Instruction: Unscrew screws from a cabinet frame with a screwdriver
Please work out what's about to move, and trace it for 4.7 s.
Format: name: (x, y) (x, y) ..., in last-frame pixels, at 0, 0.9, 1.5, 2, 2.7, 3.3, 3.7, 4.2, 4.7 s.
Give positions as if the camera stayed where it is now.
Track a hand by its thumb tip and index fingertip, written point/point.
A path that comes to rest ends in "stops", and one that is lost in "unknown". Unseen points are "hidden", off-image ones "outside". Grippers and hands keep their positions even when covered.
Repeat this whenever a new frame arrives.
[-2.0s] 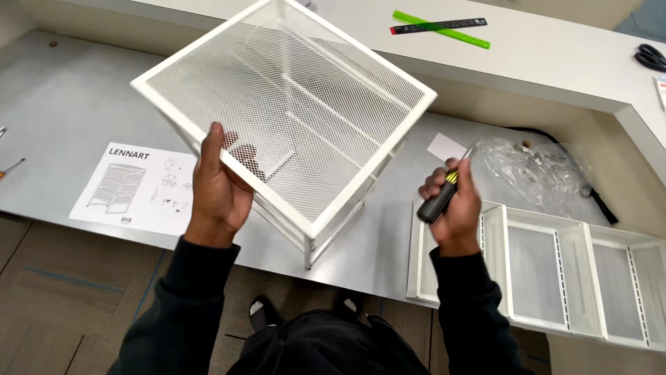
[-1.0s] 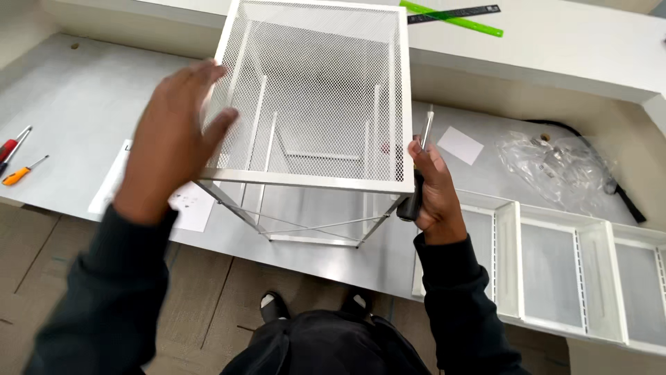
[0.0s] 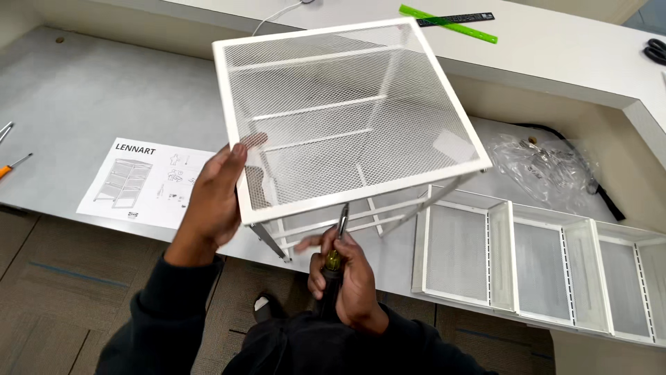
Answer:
white metal cabinet frame with mesh top: (349, 133) (319, 129) (319, 129) (319, 129) (324, 128) (299, 124) (292, 124) (299, 120) (307, 119)
black and yellow-green screwdriver: (334, 260) (217, 230) (193, 213) (178, 205) (169, 187) (134, 179) (136, 187) stops
small metal screw: hidden (140, 158) (140, 158) (140, 158) (113, 150) (77, 132) (85, 132) (97, 130) (102, 127)
left hand: (241, 146)/(263, 144) (162, 186)/(179, 165) (165, 265)/(159, 225) (159, 247)/(155, 229) (98, 210)/(135, 201) (87, 195)/(99, 192) (77, 202)/(100, 201) (129, 213)/(92, 191) (107, 202)/(88, 193)
right hand: (337, 238)/(329, 251) (212, 200)/(205, 205) (197, 175)/(189, 184) (213, 170)/(228, 154) (199, 154)/(227, 133) (156, 141)/(192, 122) (161, 153)/(186, 125) (198, 157)/(182, 129) (202, 129)/(184, 115)

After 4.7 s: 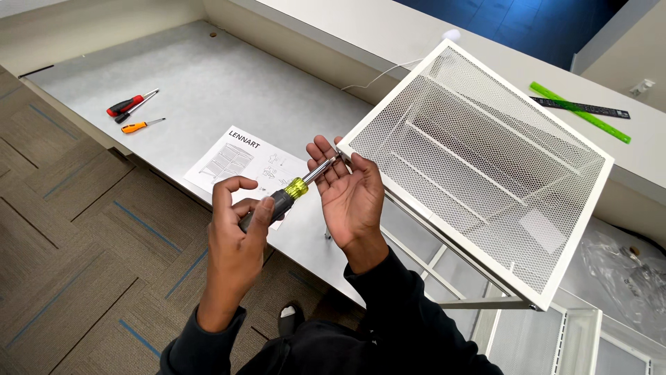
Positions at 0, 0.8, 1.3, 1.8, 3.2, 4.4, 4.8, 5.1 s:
white metal cabinet frame with mesh top: (472, 185) (471, 183) (471, 182) (474, 182) (470, 180) (465, 180) (461, 178) (456, 175)
small metal screw: (339, 155) (337, 149) (335, 145) (341, 147) (340, 143) (333, 146) (331, 144) (325, 142)
left hand: (270, 199)/(252, 185) (278, 214)/(247, 181) (280, 210)/(251, 181) (287, 208)/(263, 178) (296, 218)/(275, 180) (283, 198)/(271, 183) (299, 217)/(284, 184) (290, 210)/(280, 185)
right hand: (352, 158)/(335, 140) (355, 144)/(332, 134) (353, 137)/(333, 132) (358, 133)/(338, 125) (355, 141)/(334, 130) (359, 145)/(340, 132) (357, 145)/(341, 131) (354, 147)/(340, 132)

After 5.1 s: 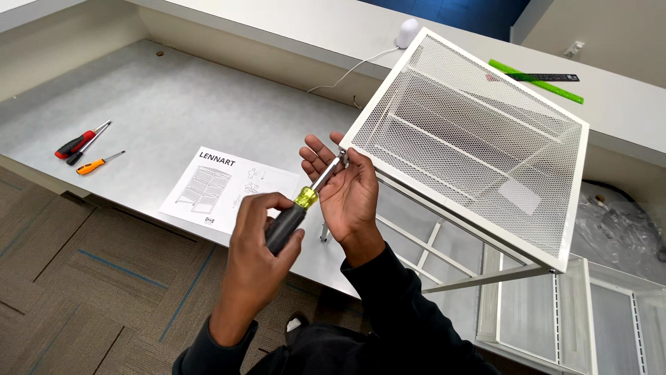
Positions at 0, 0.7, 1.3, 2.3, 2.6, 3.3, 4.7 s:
white metal cabinet frame with mesh top: (462, 162) (456, 161) (457, 158) (454, 159) (453, 159) (446, 157) (446, 159)
black and yellow-green screwdriver: (304, 201) (301, 204) (301, 193) (297, 195) (295, 195) (283, 202) (301, 190)
small metal screw: (341, 154) (337, 155) (340, 150) (336, 153) (337, 154) (337, 158) (345, 172)
left hand: (299, 226)/(283, 202) (301, 228)/(290, 207) (298, 216)/(282, 200) (294, 211)/(285, 190) (290, 211)/(283, 195) (274, 218)/(270, 205) (313, 190)/(316, 191)
right hand: (350, 150)/(331, 138) (356, 145)/(330, 136) (360, 130)/(337, 131) (365, 130)/(336, 127) (366, 131)/(336, 127) (361, 134)/(328, 125) (368, 167)/(341, 140)

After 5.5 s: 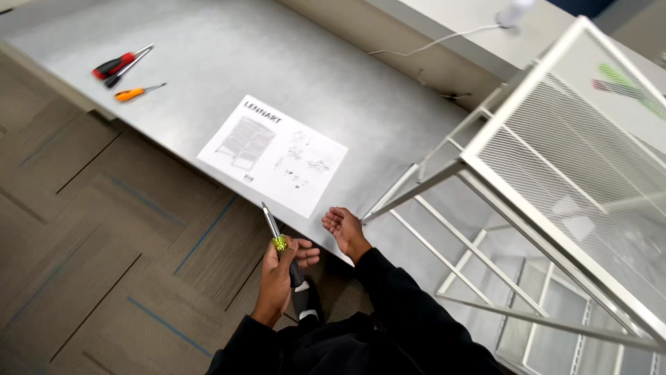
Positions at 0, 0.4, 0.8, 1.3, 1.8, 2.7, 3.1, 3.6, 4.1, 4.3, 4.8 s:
white metal cabinet frame with mesh top: (541, 203) (541, 203) (541, 203) (541, 203) (579, 194) (548, 133) (631, 138) stops
black and yellow-green screwdriver: (281, 245) (258, 269) (280, 256) (361, 240) (442, 315) (461, 300) (468, 268) (453, 258) (449, 256) (439, 252) (435, 247)
left hand: (293, 241)/(296, 244) (270, 267)/(271, 270) (289, 256)/(295, 257) (360, 242)/(372, 225) (397, 204)/(394, 195) (412, 157)/(407, 138) (428, 282)/(416, 251) (429, 297)/(409, 250) (424, 298)/(407, 255) (411, 288)/(393, 251) (423, 278)/(403, 244)
right hand: (336, 208)/(330, 209) (324, 182)/(318, 188) (323, 202)/(318, 199) (364, 253)/(360, 224) (441, 317)/(431, 303) (455, 305)/(453, 290) (468, 276)/(467, 257) (464, 266)/(463, 250) (463, 262)/(466, 247) (460, 256)/(462, 241) (539, 261)/(543, 241)

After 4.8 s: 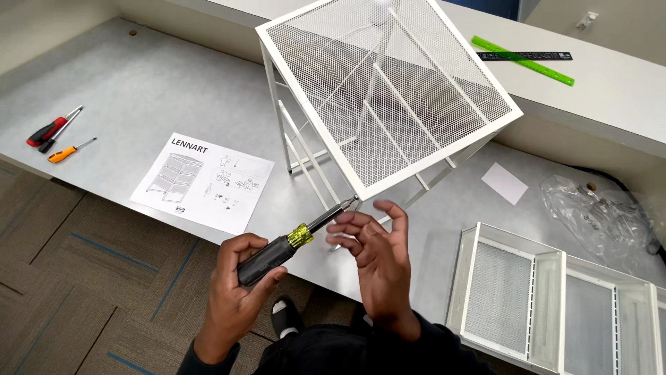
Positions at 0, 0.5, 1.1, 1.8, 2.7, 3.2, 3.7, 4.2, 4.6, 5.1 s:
white metal cabinet frame with mesh top: (382, 106) (387, 104) (392, 104) (394, 100) (393, 100) stops
black and yellow-green screwdriver: (295, 240) (296, 232) (303, 233) (301, 229) (301, 226) (302, 227) (300, 223) (300, 219) (303, 224) (307, 231)
small metal screw: (355, 198) (359, 193) (369, 195) stops
left hand: (281, 271)/(262, 243) (274, 271)/(257, 240) (284, 264)/(266, 238) (281, 259)/(252, 230) (278, 255)/(254, 225) (274, 247)/(257, 226) (275, 255)/(250, 229) (276, 247)/(257, 215) (280, 252)/(257, 220) (296, 262)/(271, 219)
right hand: (367, 232)/(374, 213) (393, 189)/(350, 158) (401, 191)/(361, 157) (397, 188)/(357, 156) (393, 188)/(355, 160) (394, 187)/(359, 160) (393, 187)/(359, 164) (394, 184)/(362, 161) (391, 187)/(359, 168) (392, 185)/(365, 174)

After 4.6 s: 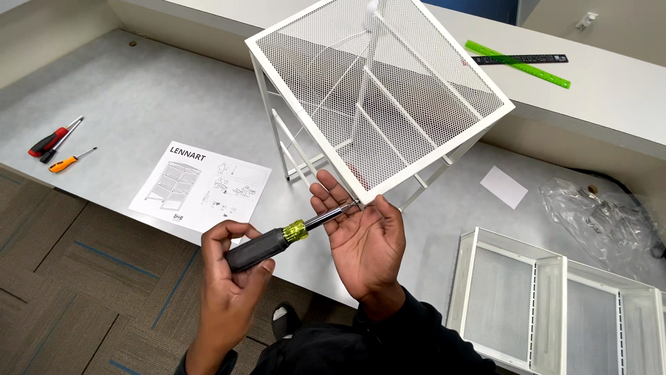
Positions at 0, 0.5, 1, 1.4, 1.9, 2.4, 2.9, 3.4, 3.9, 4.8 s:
white metal cabinet frame with mesh top: (374, 107) (373, 106) (370, 104) (370, 105) (373, 106) (370, 105) (366, 103) (360, 104) stops
small metal screw: (357, 202) (358, 202) (356, 199) (356, 198) (358, 198) (357, 198) (355, 197) (349, 197) (352, 194) (356, 216)
left hand: (268, 263)/(244, 231) (283, 273)/(258, 230) (266, 253)/(256, 231) (269, 260)/(247, 236) (277, 259)/(263, 237) (281, 260)/(271, 234) (286, 267)/(284, 240) (284, 275)/(283, 245) (279, 260)/(264, 227) (270, 257)/(274, 240)
right hand: (377, 197)/(345, 177) (377, 195)/(352, 184) (380, 193)/(345, 165) (379, 192)/(345, 168) (385, 192)/(354, 164) (389, 186)/(350, 158) (385, 185)/(346, 158) (380, 186)/(341, 159) (379, 188)/(348, 162) (376, 190)/(365, 205)

